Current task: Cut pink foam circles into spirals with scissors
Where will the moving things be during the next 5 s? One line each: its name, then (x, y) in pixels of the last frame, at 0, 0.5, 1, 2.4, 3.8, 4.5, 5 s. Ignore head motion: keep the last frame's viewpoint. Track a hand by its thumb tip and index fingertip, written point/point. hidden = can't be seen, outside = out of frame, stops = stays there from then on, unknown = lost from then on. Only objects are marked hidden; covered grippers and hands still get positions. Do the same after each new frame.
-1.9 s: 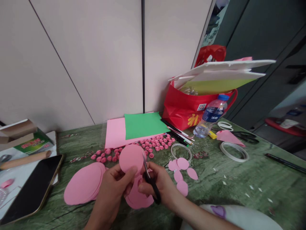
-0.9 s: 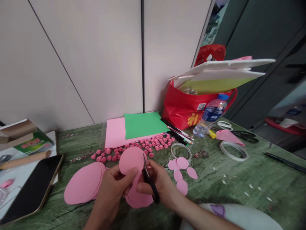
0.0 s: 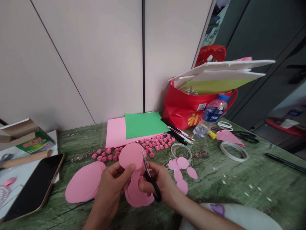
left hand: (136, 165)/(132, 174) (134, 163)/(133, 171) (138, 170)/(135, 176) (136, 166)/(132, 178) (133, 163)/(130, 173) (141, 170)/(138, 174) (139, 170)/(136, 175)
right hand: (137, 193)/(143, 177) (136, 198)/(141, 182) (136, 198)/(142, 172) (136, 201)/(141, 179) (137, 198)/(143, 178) (137, 202)/(142, 174) (137, 199)/(142, 177)

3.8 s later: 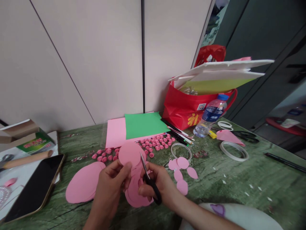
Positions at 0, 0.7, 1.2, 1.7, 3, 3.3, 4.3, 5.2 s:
pink foam circle with spiral cut: (131, 156) (133, 161) (133, 160) (132, 159) (135, 161) (135, 160) (133, 157) (134, 161)
left hand: (133, 163)/(130, 173) (141, 170)/(138, 174) (139, 170)/(136, 175) (137, 167)/(134, 174) (142, 170)/(139, 177) (139, 169)/(137, 178) (135, 165)/(133, 173) (139, 169)/(133, 176)

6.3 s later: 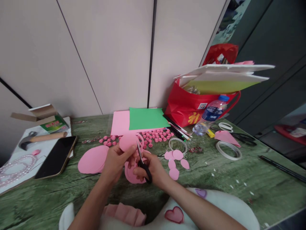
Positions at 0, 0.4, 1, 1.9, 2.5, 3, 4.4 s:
pink foam circle with spiral cut: (131, 142) (133, 145) (133, 144) (133, 143) (136, 145) stops
right hand: (133, 175)/(138, 164) (133, 175)/(139, 159) (134, 173)/(138, 161) (132, 175)/(138, 164) (134, 171)/(140, 158) stops

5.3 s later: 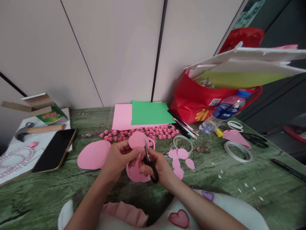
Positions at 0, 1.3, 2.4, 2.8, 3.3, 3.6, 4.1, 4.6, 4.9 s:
left hand: (142, 149)/(139, 153) (145, 150)/(140, 156) (139, 148)/(135, 153) (136, 145)/(136, 151) (144, 151)/(139, 158) (142, 150)/(139, 157) (139, 148)/(135, 153) (141, 147)/(138, 155) (143, 151)/(138, 161)

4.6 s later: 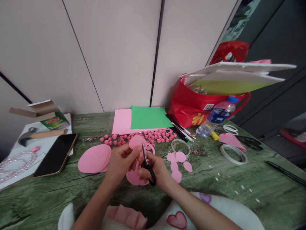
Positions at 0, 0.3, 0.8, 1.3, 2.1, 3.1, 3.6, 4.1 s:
black-handled scissors: (147, 165) (148, 164) (149, 164) (147, 165) (160, 154) (171, 128) (163, 154) (154, 156)
pink foam circle with spiral cut: (138, 144) (139, 146) (139, 144) (138, 143) (137, 152) (148, 137) (143, 157) (139, 157)
small pink foam disc: hidden hidden hidden hidden (122, 163) (118, 177) stops
left hand: (140, 149)/(138, 157) (142, 153)/(137, 162) (139, 151)/(136, 158) (136, 148)/(134, 154) (121, 164)/(117, 169) unknown
right hand: (136, 175)/(141, 166) (137, 176)/(141, 162) (138, 174)/(141, 163) (136, 176)/(141, 166) (151, 149)/(156, 144) (157, 131)/(162, 126) (157, 157)/(159, 151) (152, 154)/(151, 150)

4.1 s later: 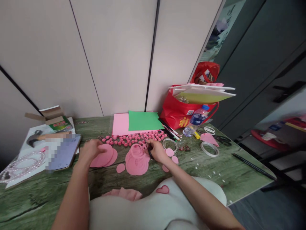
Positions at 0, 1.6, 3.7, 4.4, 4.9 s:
black-handled scissors: (149, 151) (134, 137) (156, 140) (156, 140) (152, 142)
pink foam circle with spiral cut: (138, 152) (136, 158) (136, 158) (141, 146) (136, 148)
right hand: (148, 149)/(147, 147) (139, 140)/(135, 135) (149, 141)/(152, 138) (148, 142)/(151, 139) (144, 146)/(147, 140)

